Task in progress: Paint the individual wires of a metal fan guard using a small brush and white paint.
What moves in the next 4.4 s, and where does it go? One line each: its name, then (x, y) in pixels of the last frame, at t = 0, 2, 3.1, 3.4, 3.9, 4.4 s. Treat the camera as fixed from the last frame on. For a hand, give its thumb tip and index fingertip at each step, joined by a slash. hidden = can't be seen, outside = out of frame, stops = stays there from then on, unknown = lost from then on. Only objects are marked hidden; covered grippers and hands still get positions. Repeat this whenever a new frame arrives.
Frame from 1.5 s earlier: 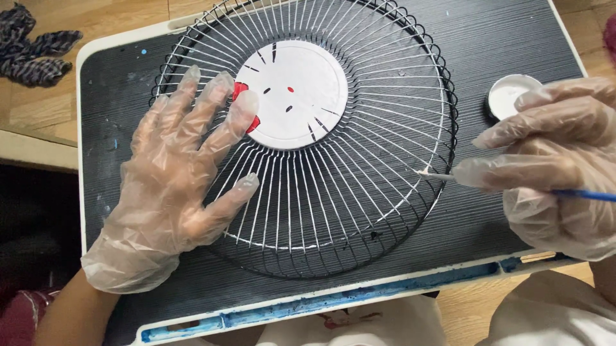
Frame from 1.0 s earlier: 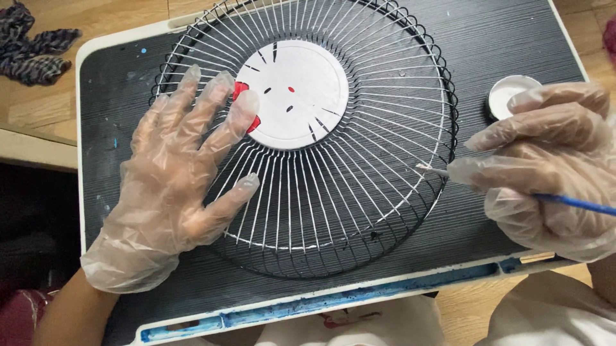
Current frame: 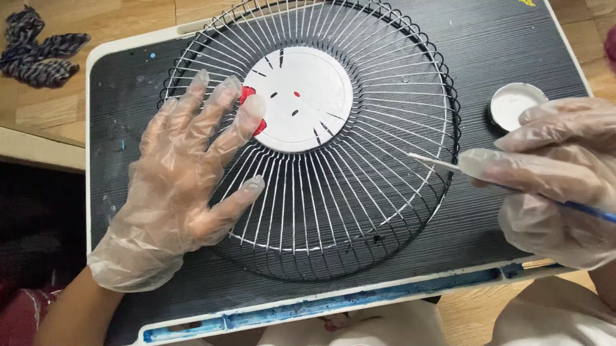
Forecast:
small blue-handled paintbrush: (534, 194) (510, 206) (504, 203) (533, 212) (503, 207) (524, 214)
right hand: (519, 188)/(481, 159) (482, 191)/(438, 167) (474, 169)/(439, 166) (515, 202)/(457, 177) (470, 180)/(423, 169) (491, 198)/(451, 187)

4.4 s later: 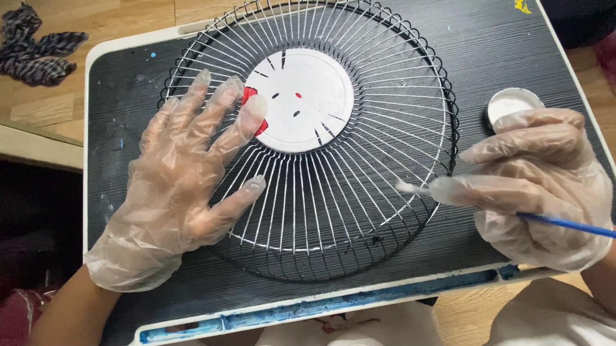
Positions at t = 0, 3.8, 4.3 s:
small blue-handled paintbrush: (522, 214) (572, 95) (521, 203)
right hand: (490, 199)/(450, 188) (552, 76)/(542, 85) (524, 231)/(508, 184)

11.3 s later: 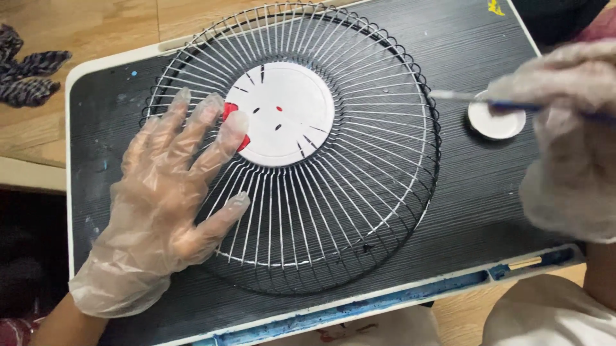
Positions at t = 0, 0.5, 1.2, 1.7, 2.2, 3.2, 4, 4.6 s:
small blue-handled paintbrush: (553, 109) (483, 162) (473, 175) (482, 173) (468, 200) (484, 217) (473, 209) (448, 222)
right hand: (549, 114)/(502, 98) (466, 164)/(428, 137) (448, 171)/(416, 143) (454, 164)/(420, 146) (439, 171)/(411, 157) (443, 167)/(428, 165) (442, 165)/(423, 162) (421, 184)/(407, 170)

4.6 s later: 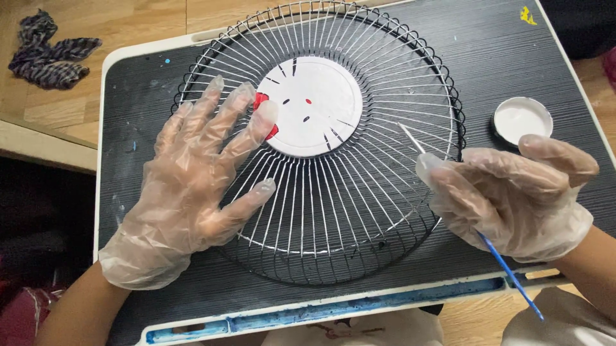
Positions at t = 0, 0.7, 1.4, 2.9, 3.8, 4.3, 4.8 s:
small blue-handled paintbrush: (472, 223) (537, 115) (527, 135) (528, 173) (514, 205) (482, 222) (450, 224)
right hand: (445, 184)/(433, 168) (526, 110)/(483, 106) (513, 137)/(495, 120) (499, 169)/(466, 149) (478, 163)/(456, 159) (457, 182)/(434, 174) (431, 187)/(420, 177)

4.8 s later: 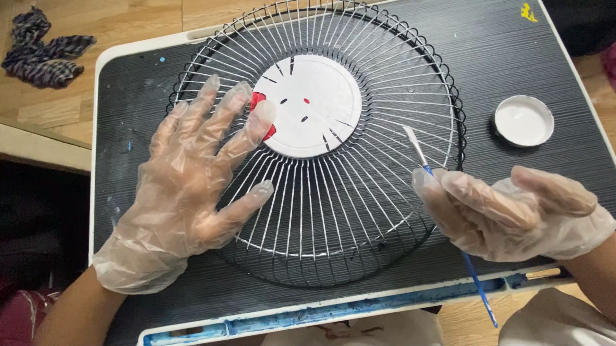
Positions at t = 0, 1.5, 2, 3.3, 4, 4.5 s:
small blue-handled paintbrush: (450, 225) (525, 130) (542, 127) (563, 139) (574, 130) (568, 129)
right hand: (431, 187)/(420, 177) (510, 130)/(502, 115) (536, 124)/(501, 114) (545, 151)/(511, 127) (537, 144)/(550, 106) (543, 127)/(530, 115)

